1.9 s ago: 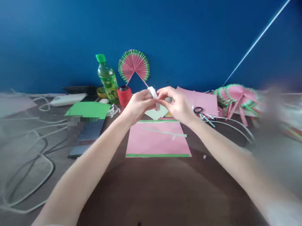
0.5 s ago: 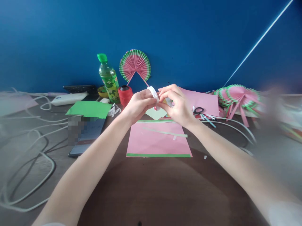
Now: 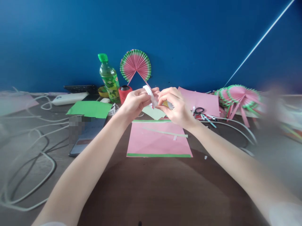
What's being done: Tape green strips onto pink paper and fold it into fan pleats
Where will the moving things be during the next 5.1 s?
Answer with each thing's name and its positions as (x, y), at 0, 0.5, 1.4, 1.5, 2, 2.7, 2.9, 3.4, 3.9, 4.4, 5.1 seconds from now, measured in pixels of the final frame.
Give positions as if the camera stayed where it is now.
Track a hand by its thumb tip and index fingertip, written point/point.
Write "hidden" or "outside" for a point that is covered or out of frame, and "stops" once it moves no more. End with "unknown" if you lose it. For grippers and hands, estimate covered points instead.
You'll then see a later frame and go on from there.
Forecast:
white tape roll: (150, 97) (148, 95) (150, 94) (150, 94) (150, 96) (147, 96) (147, 98) (149, 100) (146, 100) (147, 104) (157, 111)
left hand: (152, 96)/(157, 91) (154, 102)/(159, 89) (157, 101)/(157, 86) (157, 101)/(157, 86) (154, 98)/(155, 89) (155, 104)/(156, 90) (153, 102)/(155, 92) (153, 103)/(155, 93) (148, 101)/(150, 94) (154, 109)/(157, 100) (154, 107)/(163, 104)
right hand: (157, 106)/(160, 108) (157, 106)/(160, 107) (158, 103)/(161, 104) (159, 103)/(162, 104) (159, 105)/(161, 106) (158, 106)/(163, 108) (156, 108)/(161, 110) (156, 108)/(161, 110) (154, 111)/(159, 113) (161, 99)/(164, 97) (166, 93)/(172, 92)

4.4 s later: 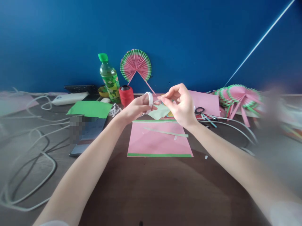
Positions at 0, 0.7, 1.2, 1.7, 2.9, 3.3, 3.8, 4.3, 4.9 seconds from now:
white tape roll: (148, 103) (158, 110) (156, 110) (125, 119) hidden (119, 119) stops
left hand: (154, 108)/(158, 99) (154, 107)/(163, 103) (152, 105)/(161, 100) (137, 114)/(139, 114) unknown
right hand: (162, 98)/(165, 96) (167, 92)/(173, 91) (173, 86)/(173, 90) (165, 129)/(170, 127) (166, 136)/(175, 129) (166, 136)/(174, 130) (168, 134)/(175, 128) (177, 133)/(185, 126) (186, 125)/(190, 120)

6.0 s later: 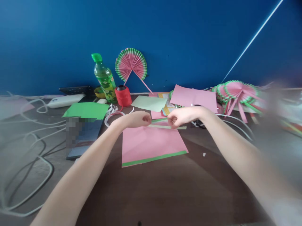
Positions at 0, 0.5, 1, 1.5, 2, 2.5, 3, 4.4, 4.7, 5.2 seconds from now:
pale green paper strip: (163, 127) (161, 112) (158, 99) (158, 102) (159, 103) (159, 103) (159, 103) (160, 104) stops
left hand: (146, 125)/(150, 126) (150, 120)/(151, 121) (153, 104)/(154, 102) (157, 108)/(157, 106) (157, 108)/(158, 107) (157, 109)/(158, 108) (157, 108)/(159, 107) (162, 111)/(162, 108) (162, 111)/(165, 110) (163, 111)/(167, 109)
right hand: (175, 128)/(174, 128) (170, 100)/(171, 96) (169, 94)/(170, 81) (158, 103)/(161, 87) (156, 107)/(158, 89) (157, 107)/(157, 89) (156, 107)/(157, 89) (159, 103)/(159, 91) (161, 100)/(161, 92) (161, 100)/(162, 94)

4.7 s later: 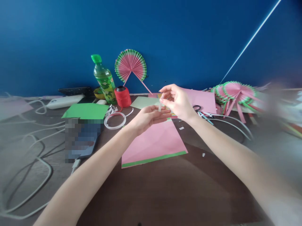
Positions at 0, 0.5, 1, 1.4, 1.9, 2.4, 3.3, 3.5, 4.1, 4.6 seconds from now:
white tape roll: (115, 121) (115, 121) (115, 121) (115, 121) (115, 121) (115, 121) hidden hidden (121, 118) (148, 107)
pale green paper strip: (160, 105) (161, 106) (161, 107) (160, 105) (160, 106) (161, 108) (147, 132) (146, 132) (147, 128) (147, 128)
left hand: (162, 111)/(165, 110) (163, 111)/(166, 109) (164, 112)/(166, 107) (163, 108)/(166, 109) (164, 110)/(164, 107) (164, 113)/(166, 110) (137, 132)/(135, 134) (137, 131)/(133, 132) (126, 121)/(126, 121) (149, 110)/(152, 105)
right hand: (161, 101)/(161, 93) (161, 101)/(162, 94) (162, 101)/(162, 94) (159, 101)/(161, 94) (160, 101)/(161, 95) (160, 102)/(162, 91) (157, 128)/(156, 128) (157, 131)/(157, 129) (157, 118)/(156, 120) (155, 106)/(153, 97)

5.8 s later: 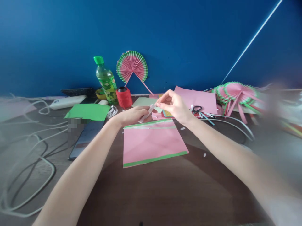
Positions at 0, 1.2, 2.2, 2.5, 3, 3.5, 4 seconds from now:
white tape roll: (147, 114) hidden (132, 115) stops
pale green paper strip: (149, 128) (149, 128) (155, 127) (154, 117) (156, 115) (156, 117) (156, 118)
right hand: (156, 104)/(162, 102) (160, 102)/(157, 98) (162, 101)/(162, 95) (161, 106)/(160, 96) (158, 111)/(157, 101) stops

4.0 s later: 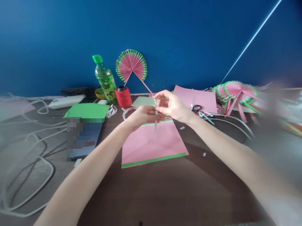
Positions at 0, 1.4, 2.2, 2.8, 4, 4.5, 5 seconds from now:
white tape roll: (132, 115) (132, 115) (132, 115) hidden (143, 100) (140, 105) (131, 112)
pale green paper strip: (156, 117) (156, 117) (156, 115) (143, 122) (148, 128) stops
left hand: (162, 119)/(163, 113) (162, 117)/(162, 111) (161, 120)/(164, 116) (144, 125)/(146, 127) (144, 102)/(142, 102) (144, 109)/(144, 106) (136, 114)/(137, 114)
right hand: (157, 110)/(155, 100) (157, 109)/(155, 96) (158, 101)/(158, 104) (158, 111)/(160, 114) (169, 118)/(166, 115) (171, 119)/(166, 114) (172, 118)/(167, 115)

